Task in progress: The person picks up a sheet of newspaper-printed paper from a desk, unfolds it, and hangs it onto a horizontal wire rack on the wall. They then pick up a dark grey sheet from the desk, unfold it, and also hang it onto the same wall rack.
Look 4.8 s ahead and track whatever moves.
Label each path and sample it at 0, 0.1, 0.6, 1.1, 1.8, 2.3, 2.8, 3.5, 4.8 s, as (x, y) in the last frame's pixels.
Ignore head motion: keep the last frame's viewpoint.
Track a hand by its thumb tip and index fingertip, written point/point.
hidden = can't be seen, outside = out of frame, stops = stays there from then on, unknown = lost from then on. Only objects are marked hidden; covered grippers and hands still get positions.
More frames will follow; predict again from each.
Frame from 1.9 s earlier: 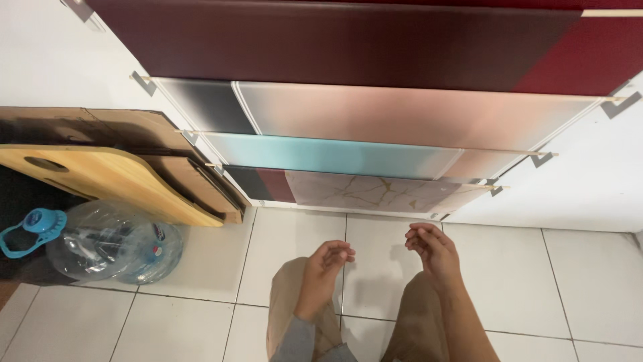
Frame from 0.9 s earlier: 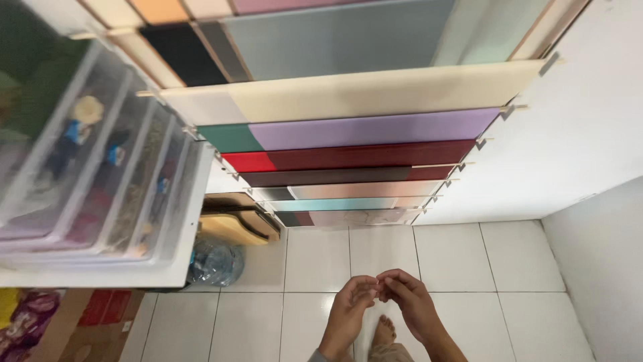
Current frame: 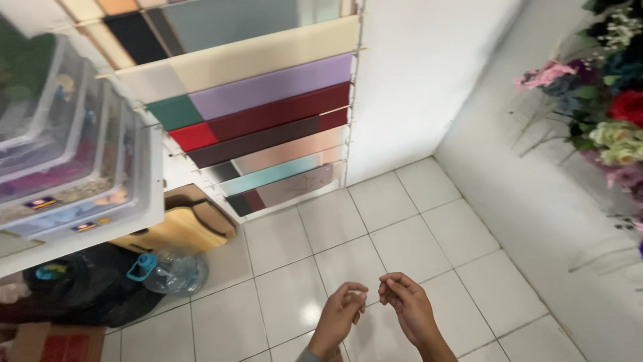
left hand: (365, 299)/(368, 298) (388, 299)/(381, 278) outside/(583, 341) outside outside outside outside outside outside
right hand: (389, 286)/(381, 288) (414, 296)/(405, 295) outside outside outside outside outside outside outside

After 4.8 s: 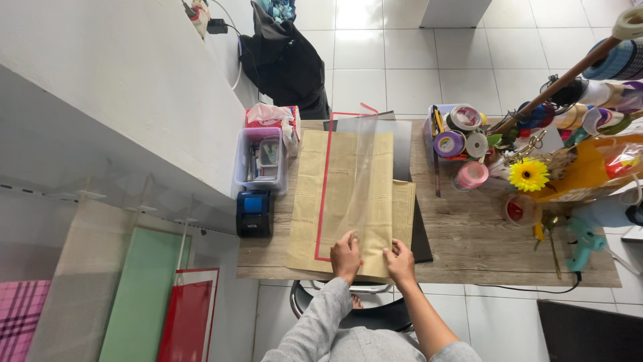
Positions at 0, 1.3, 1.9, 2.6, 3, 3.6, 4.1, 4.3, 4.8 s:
large newspaper-print paper sheet: (342, 203) (322, 206) (325, 209) (337, 211) (355, 200) (360, 209) (439, 176) (444, 178) (370, 179)
folded newspaper-print paper sheet: (403, 216) (372, 228) (387, 230) (359, 304) stops
clear sheet with red border: (349, 186) (335, 196) (336, 203) (330, 219) (322, 216) (321, 233) (321, 254) stops
left hand: (359, 242)/(361, 234) (363, 254)/(355, 244) (359, 257)/(354, 244) (380, 266)/(363, 247) (377, 262)/(354, 237) (335, 250)/(337, 236) (336, 246)/(343, 229) (363, 265)/(354, 241) (345, 256)/(347, 252)
right hand: (381, 246)/(384, 233) (379, 253)/(373, 231) (375, 243)/(387, 225) (373, 230)/(368, 228) (388, 224)/(388, 221) (397, 241)/(403, 218) (493, 239)/(499, 216) (484, 241)/(496, 216) (381, 219)/(397, 208)

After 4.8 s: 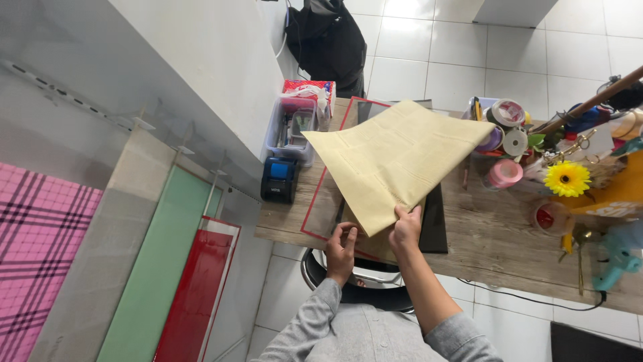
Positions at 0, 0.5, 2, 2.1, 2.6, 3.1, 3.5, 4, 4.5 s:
large newspaper-print paper sheet: (394, 161) (384, 159) (351, 196) (352, 196) (378, 194) (349, 241) (285, 297) outside outside
left hand: (358, 226)/(361, 224) (361, 224)/(356, 219) (310, 212)/(304, 212) (314, 215)/(304, 217) (299, 218)/(291, 211) (251, 261)/(235, 288) outside outside outside
right hand: (398, 200)/(417, 192) (386, 197)/(404, 190) (438, 189)/(443, 193) (444, 192)/(450, 191) (490, 192)/(503, 184) (457, 190)/(455, 182) (363, 194)/(355, 184) (294, 245)/(283, 228) (263, 258)/(260, 270)

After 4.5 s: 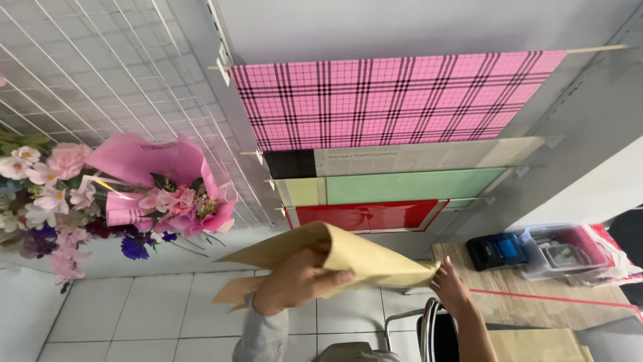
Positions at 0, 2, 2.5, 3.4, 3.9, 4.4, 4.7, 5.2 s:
large newspaper-print paper sheet: (342, 256) (381, 277) (403, 242) (470, 131) (466, 51) (465, 77) (481, 109) (451, 136)
left hand: (353, 280)/(356, 272) (306, 247)/(309, 254) unknown
right hand: (448, 261)/(426, 262) (499, 252)/(501, 265) unknown

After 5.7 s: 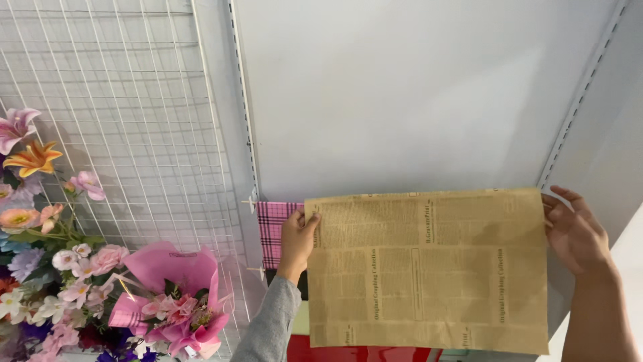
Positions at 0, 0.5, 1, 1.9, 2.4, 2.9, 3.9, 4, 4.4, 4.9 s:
large newspaper-print paper sheet: (427, 269) (409, 273) (431, 275) (431, 280) (438, 260) (435, 234) (423, 248) stops
left hand: (320, 219)/(321, 219) (324, 237)/(323, 237) (343, 241)/(340, 248) (340, 299)/(341, 295) (333, 296)/(334, 302) (330, 264)/(332, 274) (336, 252)/(334, 254) (333, 245)/(332, 244) (333, 235)/(333, 234) (365, 228)/(370, 229)
right hand: (551, 210)/(548, 191) (518, 243)/(523, 221) (530, 244)/(530, 249) (528, 326)/(514, 317) (533, 326)/(529, 319) (514, 268)/(520, 252) (520, 282)/(519, 275) (526, 271)/(524, 266) (537, 246)/(535, 248) (484, 236)/(466, 235)

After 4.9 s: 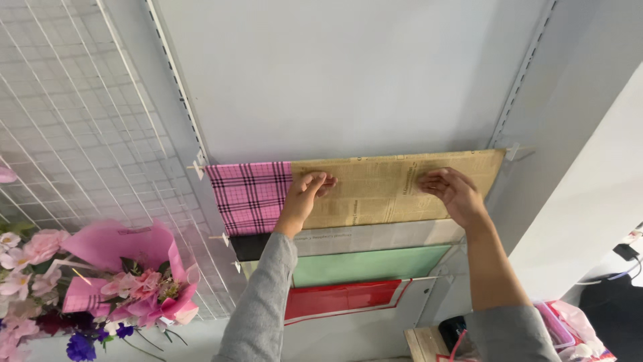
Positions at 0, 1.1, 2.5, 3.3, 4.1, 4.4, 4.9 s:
left hand: (329, 177)/(335, 178) outside outside outside outside outside outside
right hand: (446, 175)/(430, 175) outside outside outside outside outside outside

